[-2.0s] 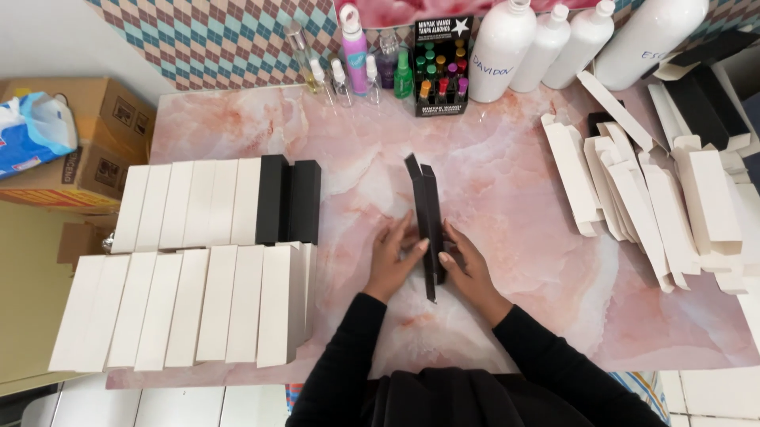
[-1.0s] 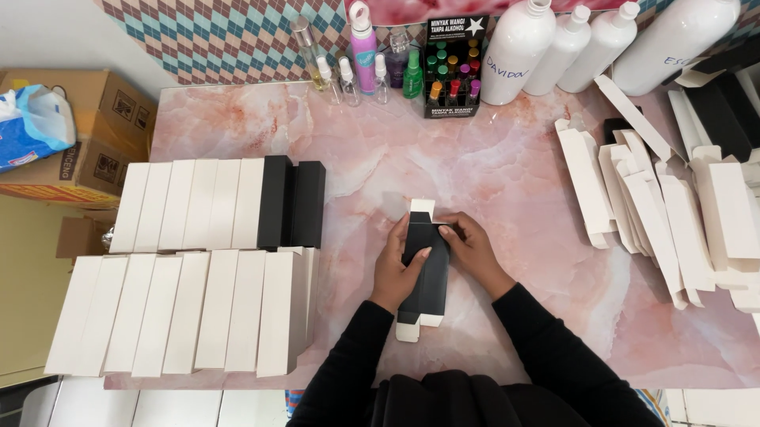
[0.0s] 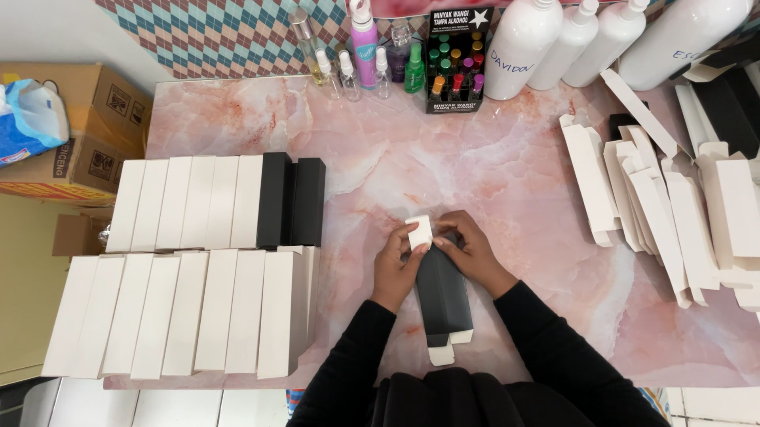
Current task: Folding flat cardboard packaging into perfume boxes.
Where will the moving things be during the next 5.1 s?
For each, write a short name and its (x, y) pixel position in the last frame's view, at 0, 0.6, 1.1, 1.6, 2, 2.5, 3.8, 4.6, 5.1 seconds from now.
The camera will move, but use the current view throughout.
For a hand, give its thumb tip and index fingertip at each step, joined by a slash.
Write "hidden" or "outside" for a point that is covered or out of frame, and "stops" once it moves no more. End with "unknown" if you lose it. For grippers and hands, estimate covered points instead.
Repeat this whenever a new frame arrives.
black cardboard perfume box: (442, 291) (446, 293) (444, 292) (426, 299) (432, 240) (402, 226) (437, 286) (436, 287) (443, 288)
left hand: (424, 247)/(416, 224) (433, 247)/(418, 264) (435, 250)/(422, 262) (429, 251)/(426, 237) (405, 242)/(401, 226) (403, 241)/(399, 225) (431, 247)/(427, 240) (430, 245)/(421, 246) (412, 237)/(412, 261)
right hand: (435, 239)/(436, 232) (437, 244)/(439, 251) (438, 244)/(438, 247) (432, 252)/(440, 254) (476, 214)/(478, 219) (458, 222)/(454, 232) (438, 242)/(436, 219) (437, 237)/(437, 240) (437, 242)/(436, 240)

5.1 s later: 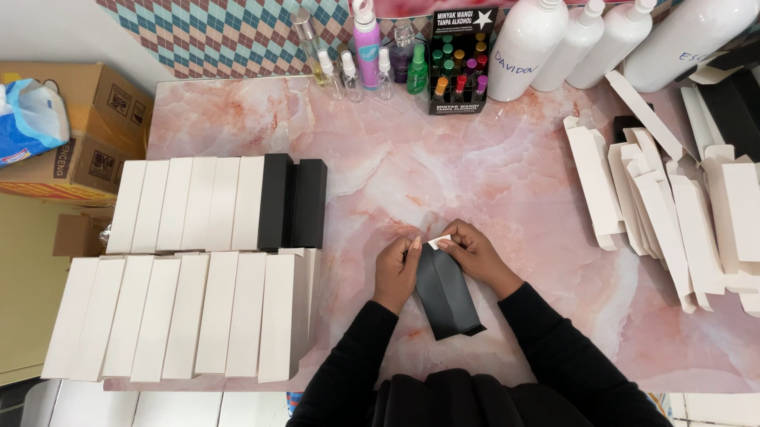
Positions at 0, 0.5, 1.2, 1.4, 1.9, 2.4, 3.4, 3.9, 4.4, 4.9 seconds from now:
black cardboard perfume box: (445, 291) (449, 283) (441, 243) (428, 229) (440, 228) (442, 232) (429, 262) (419, 269) (430, 232) (431, 222)
left hand: (414, 239)/(414, 263) (413, 240)/(410, 268) (428, 249)/(415, 219) (413, 240)/(395, 210) (435, 252)/(418, 226) (442, 260)/(421, 226) (428, 257)/(421, 248) (414, 249)/(408, 236) (433, 265)/(417, 232) (429, 260)/(415, 232)
right hand: (440, 244)/(439, 243) (451, 233)/(451, 231) (448, 238)/(457, 196) (451, 233)/(446, 218) (438, 253)/(447, 235) (453, 250)/(451, 230) (453, 293)/(453, 263) (445, 317)/(441, 292) (466, 279)/(453, 272) (444, 257)/(462, 249)

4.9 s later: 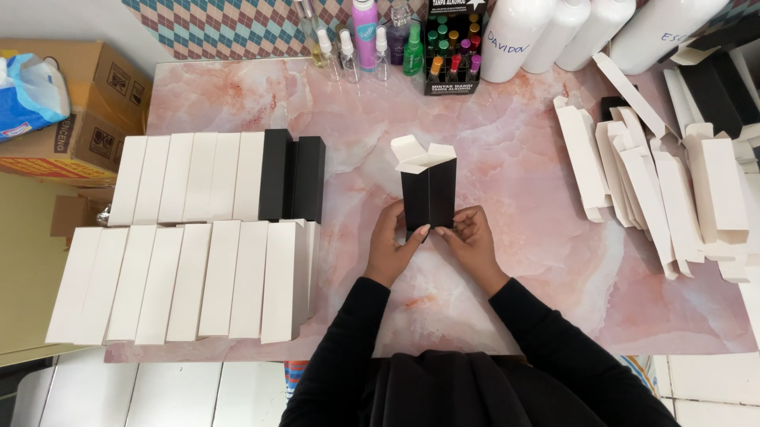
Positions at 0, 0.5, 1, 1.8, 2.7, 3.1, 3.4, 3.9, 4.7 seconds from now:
black cardboard perfume box: (427, 193) (420, 197) (424, 205) (421, 209) (432, 211) (424, 231) (419, 247) (427, 253) (437, 261)
left hand: (426, 228)/(412, 202) (425, 228)/(415, 206) (421, 226)/(418, 224) (432, 236)/(396, 194) (417, 228)/(399, 194) (419, 227)/(416, 212) (411, 219)/(408, 215) (424, 227)/(408, 200) (431, 224)/(426, 213)
right hand: (439, 229)/(457, 221) (437, 229)/(442, 220) (437, 232)/(443, 221) (431, 235)/(434, 223) (444, 225)/(444, 234) (440, 224)/(448, 243) (435, 230)/(442, 243) (438, 227)/(441, 209) (447, 219)/(451, 197)

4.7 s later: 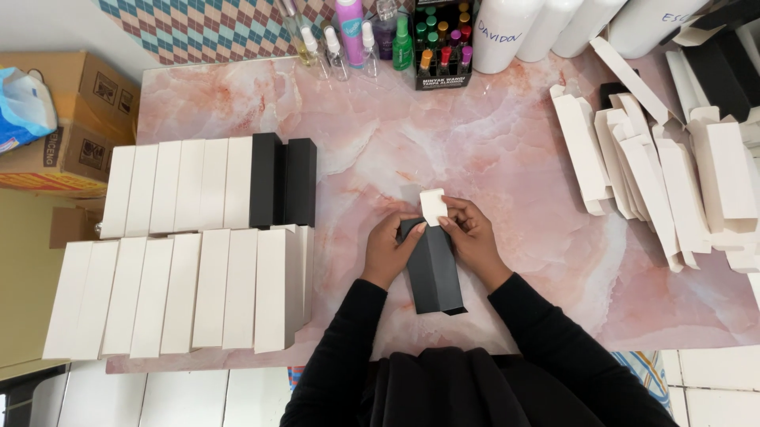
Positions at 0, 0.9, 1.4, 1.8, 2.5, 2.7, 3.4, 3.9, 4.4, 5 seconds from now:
black cardboard perfume box: (432, 264) (441, 236) (441, 237) (432, 234) (428, 231) (432, 223) (435, 197) (429, 201) (427, 201) (429, 220)
left hand: (424, 227)/(419, 216) (435, 195)/(431, 187) (434, 198)/(430, 187) (425, 186)/(416, 165) (419, 176)/(409, 160) (429, 187)/(413, 158) (422, 183)/(421, 156) (429, 186)/(409, 155) (425, 180)/(420, 164) (429, 185)/(408, 149)
right hand: (441, 221)/(444, 198) (450, 193)/(445, 183) (447, 191)/(456, 169) (435, 188)/(439, 169) (440, 188)/(441, 178) (450, 178)/(460, 162) (451, 177)/(449, 172) (440, 185)/(447, 196) (437, 187)/(441, 189) (445, 182)/(444, 178)

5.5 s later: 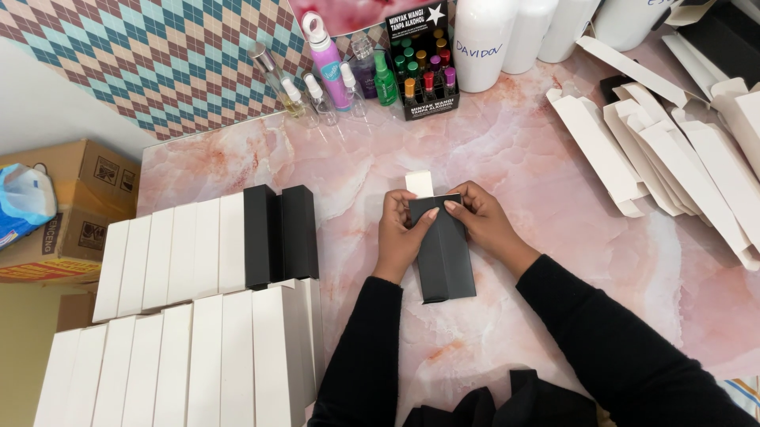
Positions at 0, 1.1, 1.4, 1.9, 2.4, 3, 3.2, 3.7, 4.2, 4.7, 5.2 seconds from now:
black cardboard perfume box: (442, 248) (426, 203) (412, 198) (438, 211) (445, 198) (440, 200) (443, 200) (443, 186) (427, 215) (438, 227) (442, 230)
left hand: (438, 210)/(417, 197) (426, 204)/(415, 183) (415, 205)/(406, 190) (397, 200)/(428, 205) (437, 209)/(422, 185) (461, 231)/(423, 178) (460, 228)/(426, 179) (425, 213)/(425, 190) (423, 210)/(418, 194) (438, 214)/(420, 187) (440, 216)/(409, 178)
right hand: (448, 204)/(445, 199) (452, 199)/(446, 210) (455, 199)/(443, 198) (447, 198)/(442, 190) (451, 210)/(453, 201) (460, 213)/(440, 183) (468, 205)/(440, 177) (452, 202)/(457, 193) (444, 207)/(439, 202) (452, 202)/(446, 200) (456, 200)/(455, 174)

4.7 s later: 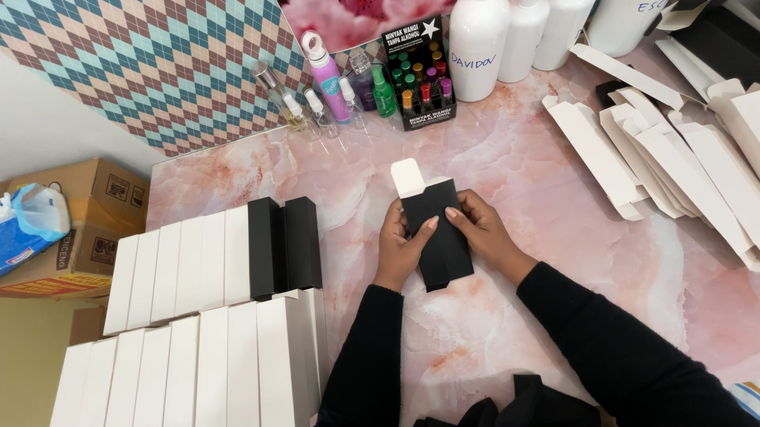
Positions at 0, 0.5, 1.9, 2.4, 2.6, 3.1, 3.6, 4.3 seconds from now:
black cardboard perfume box: (437, 234) (440, 236) (433, 231) (442, 213) (442, 210) (439, 205) (395, 197) (449, 215)
left hand: (436, 221)/(418, 194) (438, 223)/(407, 186) (426, 215)/(386, 183) (443, 227)/(416, 189) (446, 226)/(415, 183) (450, 228)/(411, 181) (384, 210)/(353, 191) (434, 218)/(443, 238)
right hand: (450, 208)/(444, 207) (454, 207)/(452, 181) (442, 220)/(446, 221) (453, 203)/(452, 200) (471, 200)/(450, 189) (457, 208)/(445, 183) (453, 206)/(443, 186) (433, 223)/(438, 195)

